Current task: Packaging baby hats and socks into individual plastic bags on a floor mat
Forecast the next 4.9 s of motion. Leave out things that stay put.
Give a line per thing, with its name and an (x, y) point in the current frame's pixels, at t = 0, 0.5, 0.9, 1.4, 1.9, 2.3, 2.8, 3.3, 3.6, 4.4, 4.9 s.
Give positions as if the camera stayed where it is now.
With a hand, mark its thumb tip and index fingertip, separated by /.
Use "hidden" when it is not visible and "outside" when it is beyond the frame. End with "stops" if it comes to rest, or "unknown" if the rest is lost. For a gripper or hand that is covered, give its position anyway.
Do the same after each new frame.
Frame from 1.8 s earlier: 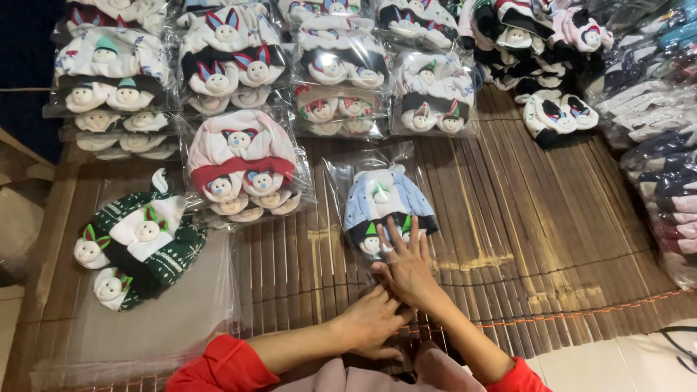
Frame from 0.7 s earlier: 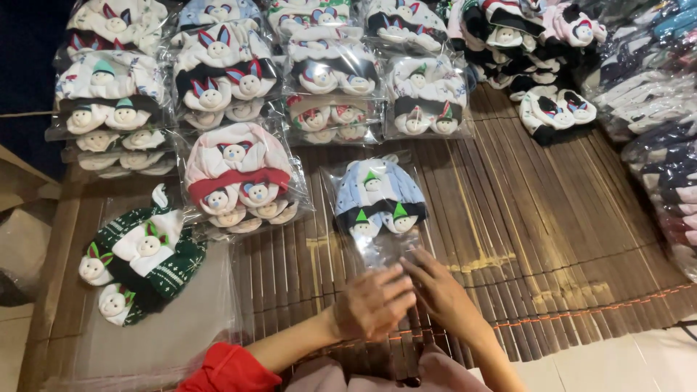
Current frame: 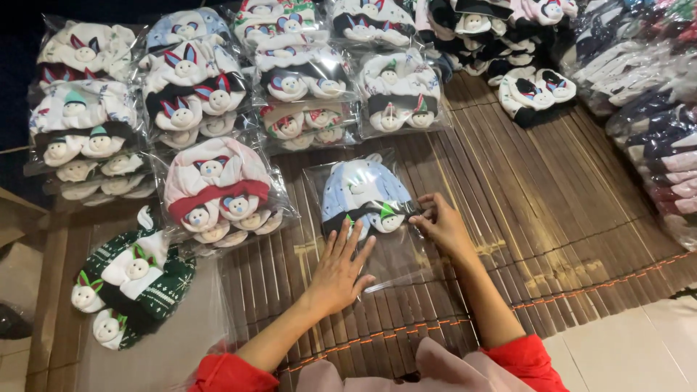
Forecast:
bagged light blue hat and socks set: (365, 203) (367, 206) (358, 208) (350, 209) (357, 203) (365, 202) (358, 204) (357, 205) (356, 208) (353, 197) (234, 176)
left hand: (374, 276)/(374, 237) (368, 286)/(372, 247) (336, 245)/(320, 221) (324, 253)/(302, 223) (328, 252)/(307, 215) (320, 242)/(306, 223) (313, 238)/(309, 228) (328, 249)/(298, 223) (325, 247)/(297, 223) (311, 254)/(303, 248) (179, 242)/(165, 224)
right hand: (413, 221)/(420, 202) (413, 230)/(418, 211) (412, 225)/(414, 205) (410, 230)/(409, 204) (416, 230)/(415, 196) (428, 213)/(428, 209) (413, 229)/(410, 208) (408, 220)/(429, 189) (399, 227)/(411, 197) (407, 225)/(408, 208) (296, 198)/(297, 178)

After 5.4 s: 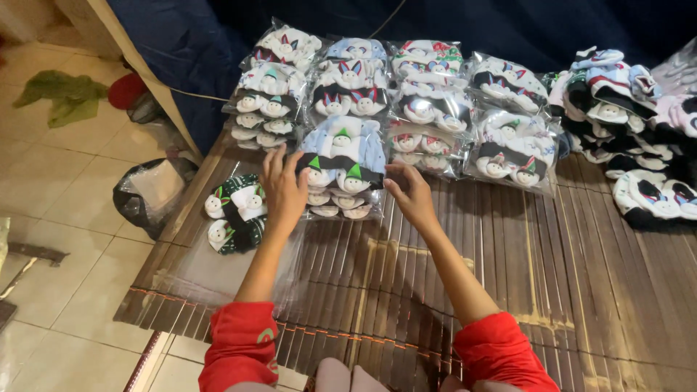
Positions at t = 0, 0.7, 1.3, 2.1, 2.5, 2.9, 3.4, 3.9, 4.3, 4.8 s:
bagged light blue hat and socks set: (343, 156) (335, 167) (334, 173) (340, 70) (347, 70) (354, 78) stops
white speckled baby hat with black brim: (655, 201) (655, 201) (655, 201) (655, 201) (655, 201) (655, 201) (673, 189) (673, 192) (612, 217) (474, 220)
white bunny baby sock: (682, 197) (682, 197) (682, 197) (682, 197) (682, 197) (682, 197) outside outside (650, 219) (505, 216)
white bunny baby sock: (653, 197) (653, 197) (653, 197) (653, 197) (653, 197) (653, 197) (671, 184) (663, 189) (604, 216) (457, 223)
left hand: (308, 171)/(302, 153) (343, 213)/(352, 158) (307, 202)/(263, 183) (305, 83)/(293, 69) (317, 84)/(303, 68) (419, 227)/(432, 216) (424, 252)/(433, 221) (421, 253)/(431, 218) (424, 248)/(435, 215) (434, 248)/(440, 214)
right hand: (383, 182)/(386, 170) (368, 196)/(373, 170) (369, 191)/(371, 168) (374, 83)/(376, 70) (383, 101)/(382, 86) (523, 162)/(526, 150) (647, 218)/(689, 195) (660, 206)/(665, 208) (601, 237)/(602, 233) (455, 244)/(460, 246)

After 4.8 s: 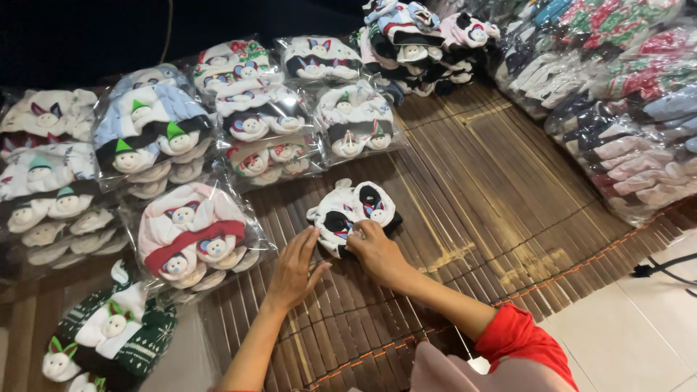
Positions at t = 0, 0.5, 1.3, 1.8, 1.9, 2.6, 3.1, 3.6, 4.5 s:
white bunny baby sock: (375, 203) (372, 206) (375, 207) (375, 207) (378, 207) (396, 198) (410, 193) (375, 222) hidden
white bunny baby sock: (340, 226) (347, 231) (344, 227) (345, 226) (348, 223) (346, 225) (347, 224) (345, 225) (356, 225)
left hand: (331, 263)/(320, 228) (357, 266)/(351, 234) (355, 238)/(360, 224) (362, 239)/(363, 222) (356, 233)/(358, 235) (361, 236)/(367, 230) (360, 240)/(366, 229) (353, 237)/(360, 231) (367, 237)/(372, 231)
right hand: (347, 248)/(353, 246) (378, 236)/(372, 214) (382, 225)/(377, 213) (385, 227)/(378, 215) (386, 228)/(381, 214) (410, 204)/(406, 198) (411, 212)/(419, 203) (369, 243)/(375, 247) (377, 244)/(381, 249)

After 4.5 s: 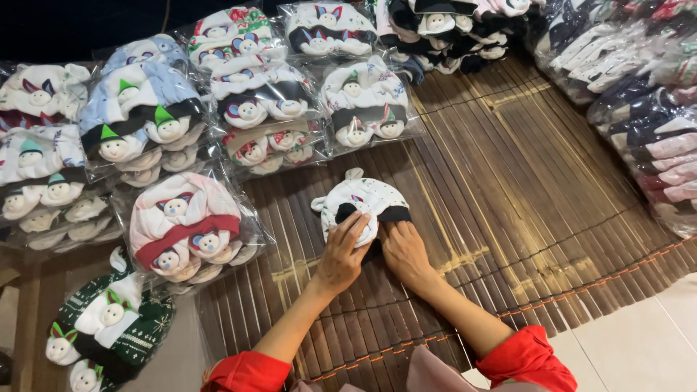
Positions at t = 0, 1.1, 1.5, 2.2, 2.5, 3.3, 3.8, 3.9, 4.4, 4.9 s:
white bunny baby sock: (356, 222) (359, 224) (359, 223) (360, 224) (361, 222) (392, 227) (367, 244) stops
left hand: (370, 233)/(375, 226) (370, 240)/(374, 236) (369, 240)/(373, 235) (368, 239)/(374, 235) (367, 238)/(369, 239) (365, 230)/(360, 230) (359, 225)/(356, 227) (364, 228)/(362, 230) (365, 234)/(361, 235) (354, 239)/(354, 236)
right hand: (382, 237)/(386, 243) (404, 238)/(403, 229) (405, 231)/(407, 232) (412, 236)/(403, 225) (409, 233)/(402, 227) (390, 234)/(393, 226) (365, 253)/(361, 241) (369, 253)/(365, 241) (367, 253)/(356, 242) (391, 235)/(385, 224)

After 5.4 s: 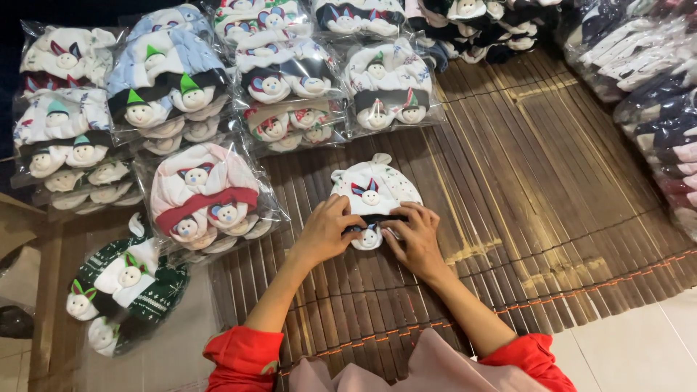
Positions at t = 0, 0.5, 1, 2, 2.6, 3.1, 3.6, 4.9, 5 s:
left hand: (361, 237)/(356, 229) (361, 242)/(360, 226) (361, 235)/(357, 228) (357, 241)/(366, 226) (349, 223)/(361, 183) (361, 226)/(362, 226) (385, 225)/(386, 230) (385, 223)/(385, 220) (384, 228)/(383, 224)
right hand: (381, 230)/(382, 225) (372, 229)/(374, 226) (377, 234)/(375, 232) (381, 230)/(380, 228) (378, 229)/(378, 224) (409, 222)/(400, 223) (410, 213)/(409, 214) (406, 216)/(404, 220) (407, 217)/(405, 222)

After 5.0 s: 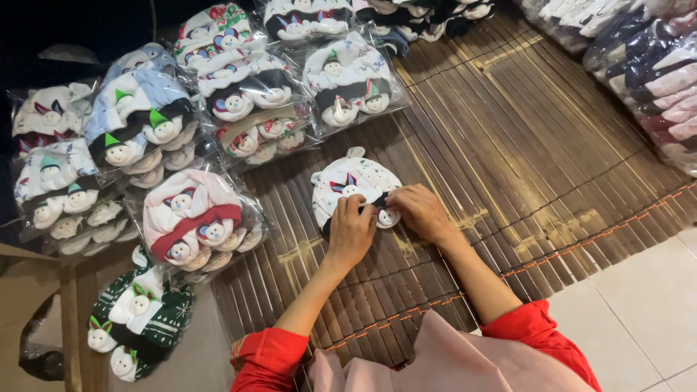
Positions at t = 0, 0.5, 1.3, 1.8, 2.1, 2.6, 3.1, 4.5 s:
white speckled baby hat with black brim: (355, 187) (354, 188) (345, 193) (336, 204) (335, 203) (334, 203) (333, 205) (338, 210)
white bunny baby sock: (387, 216) (386, 215) (379, 216) (373, 223) stops
white bunny baby sock: hidden hidden (355, 230) (339, 239) stops
dark green patterned hat and socks set: (141, 318) (141, 318) (141, 318) (141, 318) (141, 318) (143, 346) (216, 377) (108, 383)
empty clear plastic bag: hidden hidden hidden hidden (148, 384) (157, 385) (264, 372) (287, 340)
left hand: (374, 216)/(372, 213) (377, 210)/(373, 196) (355, 208)/(356, 198) (273, 295)/(262, 283) (198, 385)/(185, 382) (210, 359)/(205, 360) (291, 321)/(280, 314) (178, 321)/(160, 314)
right hand: (391, 202)/(390, 207) (390, 202)/(390, 197) (385, 197)/(387, 188) (381, 211)/(377, 203) (380, 209)/(376, 203) (380, 209)/(374, 203) (377, 212)/(373, 204) (343, 285)/(342, 283)

